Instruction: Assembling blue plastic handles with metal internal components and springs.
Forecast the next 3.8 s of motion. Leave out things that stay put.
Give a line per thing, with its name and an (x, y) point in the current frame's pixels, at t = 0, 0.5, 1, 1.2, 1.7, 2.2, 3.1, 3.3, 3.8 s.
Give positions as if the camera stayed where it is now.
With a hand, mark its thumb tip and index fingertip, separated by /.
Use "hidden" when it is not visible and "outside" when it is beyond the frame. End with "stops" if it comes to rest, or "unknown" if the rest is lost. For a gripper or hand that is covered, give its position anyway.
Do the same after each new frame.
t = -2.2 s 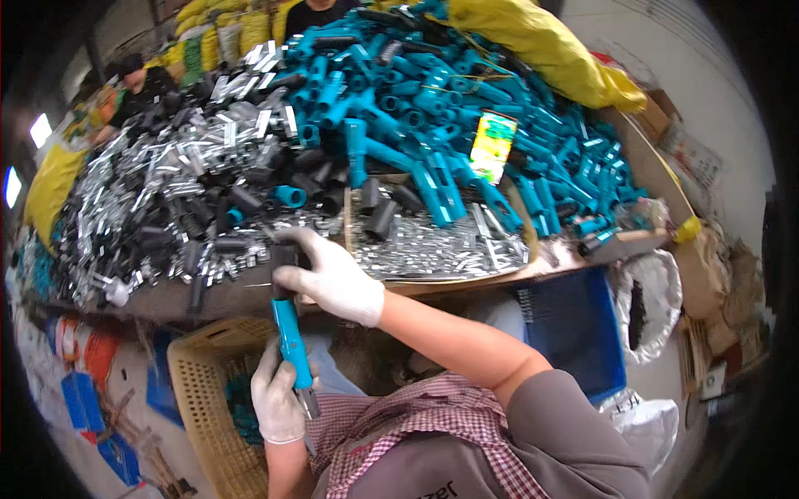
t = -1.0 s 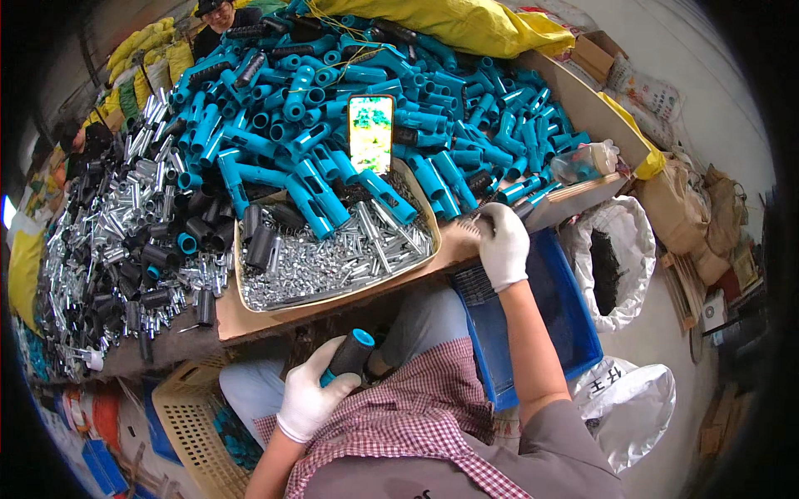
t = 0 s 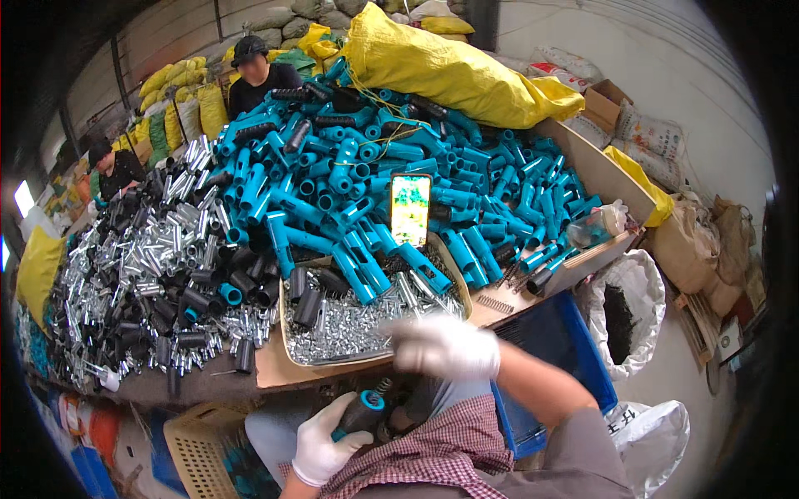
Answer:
teal barrel with black collar and metal tip: (350, 423) (324, 419) (333, 414) (326, 412) (314, 447) (314, 451) (327, 480) (310, 471) (287, 449)
narrow steel coil spring: (383, 388) (350, 380) (363, 374) (350, 371) (342, 413) hidden hidden hidden hidden
teal pistol-grip handle: hidden (500, 163) (507, 143) (437, 284) (402, 377) (397, 396) (415, 445) (373, 437) (319, 406)
left hand: (380, 439)/(354, 398) (346, 425)/(325, 391) (359, 426)/(331, 388) (357, 426)/(323, 388) (336, 460)/(315, 420) (333, 465)/(313, 422) (333, 469)/(319, 448) (338, 473)/(328, 452) (321, 457)/(309, 440)
right hand: (405, 348)/(389, 325) (486, 168)/(495, 166) (508, 168)/(504, 164) (448, 314)/(450, 279) (423, 402)/(410, 363) (416, 425)/(397, 379) (409, 376)/(369, 363) (379, 432)/(355, 417) (361, 458)/(333, 440)

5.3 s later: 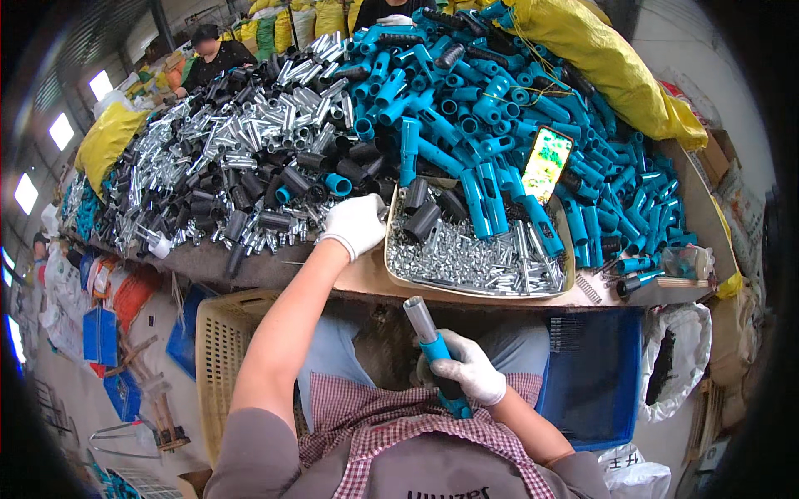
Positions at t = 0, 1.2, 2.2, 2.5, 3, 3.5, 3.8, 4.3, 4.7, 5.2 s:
teal barrel with black collar and metal tip: (436, 351) (449, 374) (445, 378) (446, 377) (449, 373) (443, 368) (456, 369) (394, 374) (405, 374) (411, 363)
teal pistol-grip handle: (458, 407) (516, 366) (518, 364) (518, 361) (515, 355) (486, 342) hidden hidden hidden hidden
small metal nozzle tip: hidden (380, 358) (370, 366) (373, 366) (391, 367) (367, 358) (428, 358) hidden hidden hidden
left hand: (384, 218)/(375, 211) (384, 369)/(392, 353) (383, 387)/(385, 363) (387, 388)/(383, 352) (385, 386)/(389, 357) (399, 389)/(385, 347) (398, 389)/(399, 313) (383, 400)/(390, 367) (398, 396)/(394, 370) (414, 380)/(402, 360)
right hand: (432, 366)/(420, 342) (431, 389)/(422, 355) (425, 390)/(419, 362) (426, 388)/(420, 363) (426, 389)/(420, 360) (426, 389)/(417, 360) (465, 376)/(430, 364) (409, 366)/(408, 362) (404, 371)/(403, 369) (408, 356)/(408, 353)

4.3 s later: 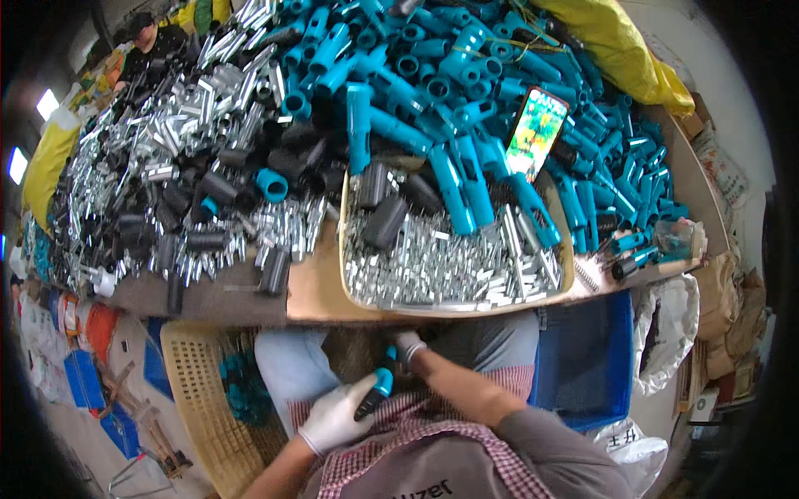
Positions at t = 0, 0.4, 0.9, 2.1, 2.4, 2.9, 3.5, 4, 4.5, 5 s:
teal barrel with black collar and metal tip: (381, 385) (391, 376) (396, 359) (269, 354) (230, 377) (281, 360) hidden hidden hidden hidden
teal pistol-grip handle: hidden hidden hidden (217, 387) (239, 397) (290, 381) hidden hidden hidden hidden
wide steel tube: hidden hidden hidden hidden hidden hidden hidden hidden (260, 97) (324, 332)
left hand: (373, 415)/(374, 378) (388, 402)/(380, 372) (402, 378)/(386, 357) (232, 412)/(222, 397) (253, 403)/(239, 403) (308, 390)/(301, 377) (315, 385)/(309, 374) (316, 386)/(311, 376) (304, 374)/(299, 372) (196, 322)/(189, 300)
right hand: (394, 351)/(391, 347) (388, 354)/(387, 351) (391, 343)/(391, 339) (472, 313)/(460, 311) (439, 338)/(430, 334) (447, 344)/(443, 343) (428, 369)/(432, 359) (280, 152)/(268, 152) (278, 117)/(275, 115) (326, 357)/(318, 321)

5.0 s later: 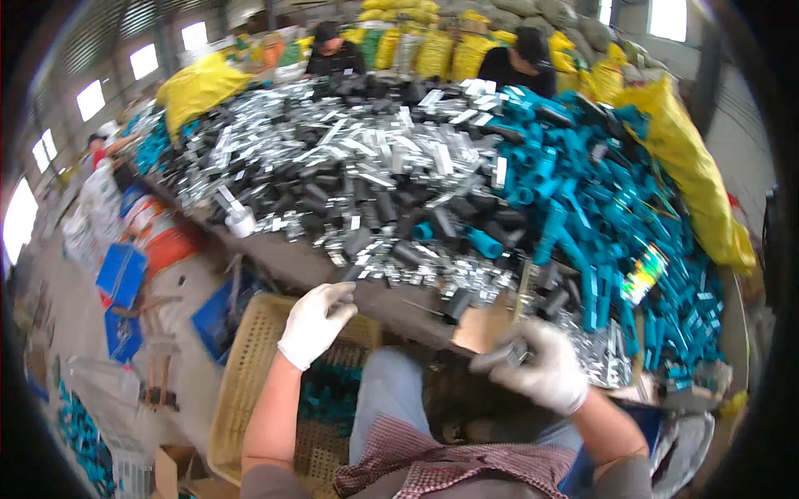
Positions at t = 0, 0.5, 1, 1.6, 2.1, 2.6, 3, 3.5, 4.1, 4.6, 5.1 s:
wide steel tube: (504, 356) (555, 417) (536, 414) (480, 396) (457, 394) (478, 380) (518, 408) (507, 390) (495, 370) (462, 358) (487, 370)
slotted steel shaft: hidden hidden hidden hidden (327, 142) (463, 336) (505, 387) (532, 403) (527, 386) (506, 367) (524, 389)
wide dark coil spring: hidden hidden hidden hidden hidden hidden hidden hidden hidden (595, 316) (545, 399)
left hand: (350, 310)/(350, 289) (519, 277)/(522, 256) (415, 166)/(407, 158) (311, 153)/(309, 152) (321, 149)/(325, 145) (471, 322)/(459, 305) (518, 403)/(510, 379) (522, 408)/(493, 373) (497, 369)/(479, 329) (462, 360)/(444, 320) (490, 368)/(470, 328)
right hand: (498, 373)/(502, 347) (579, 408)/(546, 408) (529, 426)/(525, 406) (491, 400)/(476, 391) (464, 400)/(452, 389) (473, 395)/(474, 371) (513, 417)/(504, 396) (584, 313)/(582, 309) (593, 300)/(592, 297) (603, 317)/(594, 311) (564, 405)/(558, 400)

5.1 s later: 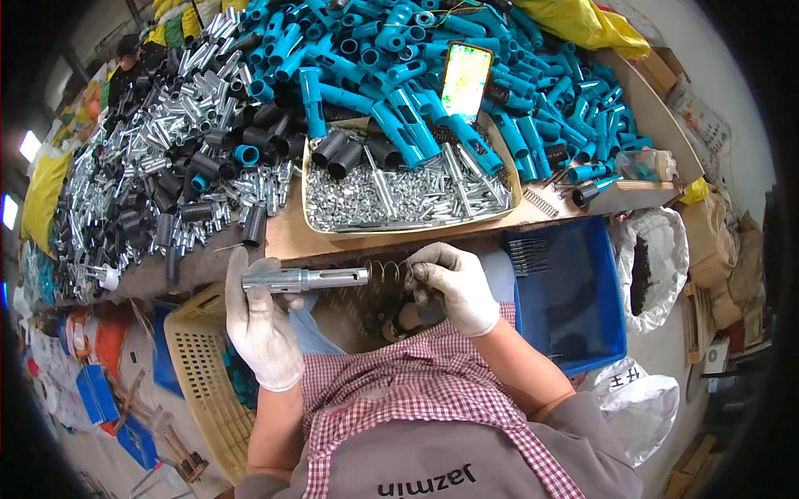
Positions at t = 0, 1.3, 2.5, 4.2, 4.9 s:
wide steel tube: (271, 282) (384, 332) (367, 328) (313, 332) (348, 348)
slotted steel shaft: (335, 278) (412, 322) (390, 304) (343, 306) (389, 330)
thin steel piston rod: hidden hidden (544, 280) (385, 308) (414, 317)
left hand: (250, 283)/(241, 250) (394, 342)/(397, 318) (379, 337)/(373, 313) (330, 346)/(315, 319) (369, 353)/(362, 332)
right hand: (418, 269)/(410, 265) (432, 325)/(422, 298) (548, 278)/(543, 273) (401, 308)/(395, 302) (413, 330)/(410, 312)

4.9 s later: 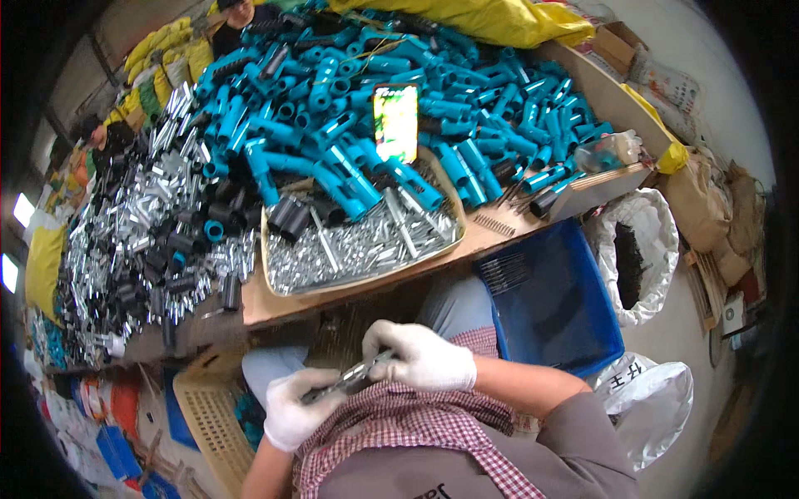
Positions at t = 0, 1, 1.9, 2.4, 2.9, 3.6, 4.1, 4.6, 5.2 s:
wide steel tube: (322, 393) (314, 389) (313, 374) (305, 393) (324, 403) (334, 408) hidden hidden hidden
slotted steel shaft: (356, 374) (333, 372) (342, 348) (336, 377) hidden hidden (364, 370) (353, 367) hidden
teal slotted sleeve: hidden hidden (514, 161) (379, 350) (360, 385) (361, 393) (360, 372) (350, 370) (337, 383)
left hand: (342, 396)/(333, 377) (331, 388)/(322, 374) (325, 379)/(316, 361) (324, 397)/(314, 372) (357, 415)/(344, 380) (374, 414)/(364, 375) (363, 399)/(350, 365) (353, 396)/(338, 363) (350, 392)/(339, 367)
right hand: (376, 372)/(373, 355) (332, 355)/(314, 346) (501, 145)/(502, 138) (393, 361)/(378, 335) (368, 387)/(358, 366) (368, 393)/(355, 362) (423, 245)/(426, 240) (433, 224)/(437, 220) (358, 374)/(357, 366)

